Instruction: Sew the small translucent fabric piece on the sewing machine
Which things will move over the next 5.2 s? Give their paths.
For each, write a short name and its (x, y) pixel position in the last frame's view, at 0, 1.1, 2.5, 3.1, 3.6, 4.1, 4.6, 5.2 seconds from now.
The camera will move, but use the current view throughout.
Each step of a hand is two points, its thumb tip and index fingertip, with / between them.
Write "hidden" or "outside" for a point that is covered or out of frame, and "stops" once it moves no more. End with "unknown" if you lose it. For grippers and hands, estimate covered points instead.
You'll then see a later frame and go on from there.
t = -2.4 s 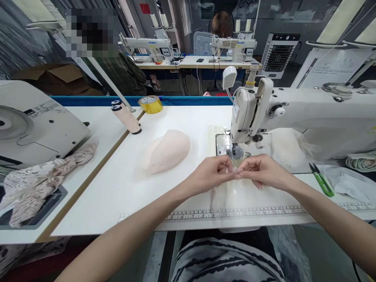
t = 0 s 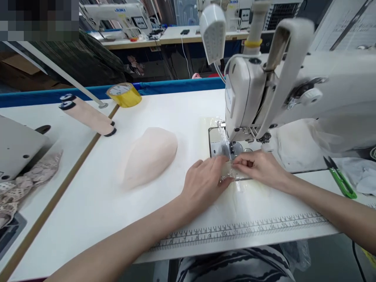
small translucent fabric piece: (231, 169) (236, 165) (236, 164) (237, 164) (236, 162) (238, 167) (241, 169) (240, 163)
left hand: (230, 175)/(227, 164) (236, 174)/(237, 161) (236, 174)/(235, 160) (236, 174)/(235, 160) (236, 173)/(235, 160) (236, 180)/(234, 166) (231, 174)/(230, 175) (235, 163)/(229, 175)
right hand: (235, 166)/(235, 170) (242, 161)/(239, 152) (242, 162)/(240, 152) (242, 161)/(240, 150) (245, 159)/(242, 150) (248, 171)/(244, 166) (252, 172)/(251, 175) (248, 161)/(242, 159)

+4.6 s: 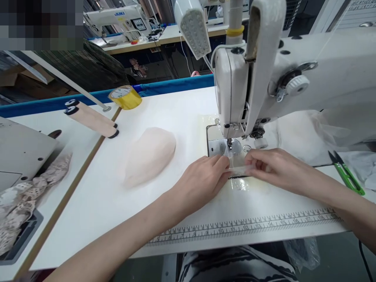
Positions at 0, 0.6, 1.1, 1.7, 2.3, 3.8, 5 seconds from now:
small translucent fabric piece: (237, 166) (236, 160) (236, 170) (235, 161) (231, 155) (229, 151) (229, 150)
left hand: (227, 171)/(226, 172) (231, 160)/(226, 173) (231, 183)/(238, 175) (229, 172)/(235, 162) (225, 159)/(230, 156) (225, 164)/(233, 158) (224, 157)/(231, 153)
right hand: (248, 169)/(249, 172) (244, 157)/(239, 155) (246, 171)/(244, 177) (247, 159)/(242, 166) (243, 156)/(237, 159) (242, 157)/(234, 160) (244, 156)/(233, 152)

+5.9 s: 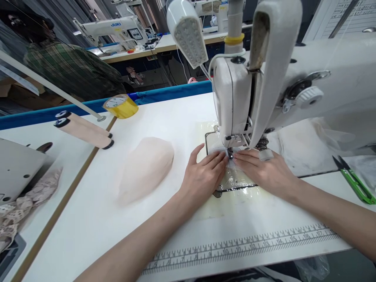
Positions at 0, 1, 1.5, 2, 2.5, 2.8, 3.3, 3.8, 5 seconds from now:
small translucent fabric piece: (231, 160) (232, 167) (234, 165) (237, 166) (235, 164) (233, 165) (232, 169) (234, 168) (231, 161)
left hand: (225, 166)/(232, 160) (225, 169)/(231, 166) (235, 179)/(235, 165) (238, 182)/(236, 163) (238, 181)/(236, 162) (242, 195)/(236, 168) (232, 183)/(234, 177) (229, 185)/(235, 174) (226, 178)/(233, 169)
right hand: (247, 163)/(233, 159) (248, 173)/(236, 176) (251, 167)/(239, 163) (251, 163)/(239, 162) (250, 164)/(238, 157) (251, 167)/(237, 165) (246, 173)/(239, 175) (244, 175)/(239, 178) (243, 172)/(235, 171)

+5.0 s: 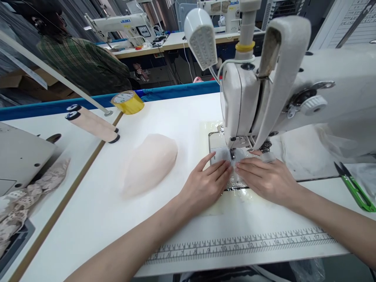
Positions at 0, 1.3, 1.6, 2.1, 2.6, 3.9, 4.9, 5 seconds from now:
small translucent fabric piece: (233, 161) (233, 161) (230, 170) (233, 176) (231, 183) (234, 185) stops
left hand: (228, 177)/(235, 169) (231, 169)/(229, 154) (242, 203)/(235, 191) (225, 176)/(222, 178) (240, 189)/(230, 175) (226, 183)/(229, 189) (227, 185)/(232, 187) (229, 185)/(236, 181)
right hand: (244, 172)/(237, 172) (243, 170)/(238, 163) (243, 178)/(229, 174) (252, 179)/(242, 181) (236, 180)/(237, 184) (244, 186)/(238, 180) (246, 185)/(240, 184) (246, 185)/(242, 187)

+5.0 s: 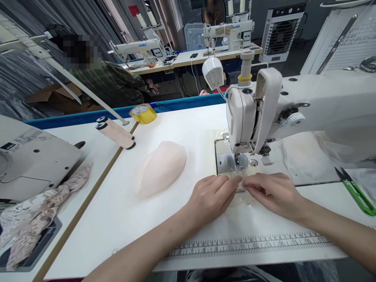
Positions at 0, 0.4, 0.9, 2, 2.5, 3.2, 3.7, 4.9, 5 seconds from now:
small translucent fabric piece: (241, 186) (242, 185) (240, 187) (260, 225) (243, 178) (242, 170) (242, 168) (244, 173) (245, 169)
left hand: (234, 186)/(240, 182) (233, 186)/(238, 180) (232, 185)/(238, 182) (255, 220)/(253, 221) (239, 186)/(244, 183) (241, 185)/(244, 172) (242, 184)/(243, 172) (239, 183)/(246, 172) (240, 178)/(244, 171)
right hand: (249, 186)/(246, 187) (246, 189)/(240, 179) (248, 188)/(242, 186) (263, 206)/(271, 219) (247, 173)/(246, 177) (253, 168)/(242, 160) (251, 166)/(239, 158) (255, 176)/(254, 181) (253, 171)/(252, 174)

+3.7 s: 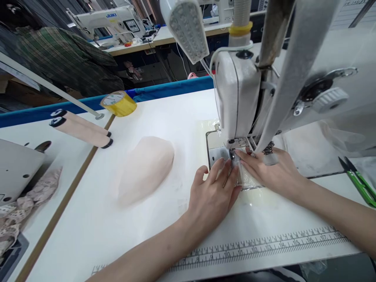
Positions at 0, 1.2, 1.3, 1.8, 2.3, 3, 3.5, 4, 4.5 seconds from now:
small translucent fabric piece: (239, 164) (240, 171) (242, 166) (241, 167) (239, 169) (236, 161) (234, 160) stops
left hand: (238, 183)/(239, 169) (235, 183)/(242, 169) (236, 177)/(241, 168) (235, 170)/(239, 174) (236, 186)/(241, 173) (236, 177)/(238, 165) (235, 180)/(237, 168) (236, 178)/(237, 165) (236, 177)/(236, 164)
right hand: (248, 161)/(235, 153) (253, 174)/(252, 179) (251, 169)/(250, 170) (249, 168)/(245, 167) (254, 169)/(246, 175) (252, 165)/(238, 161) (255, 167)/(238, 163) (256, 165)/(237, 159) (255, 164)/(238, 156)

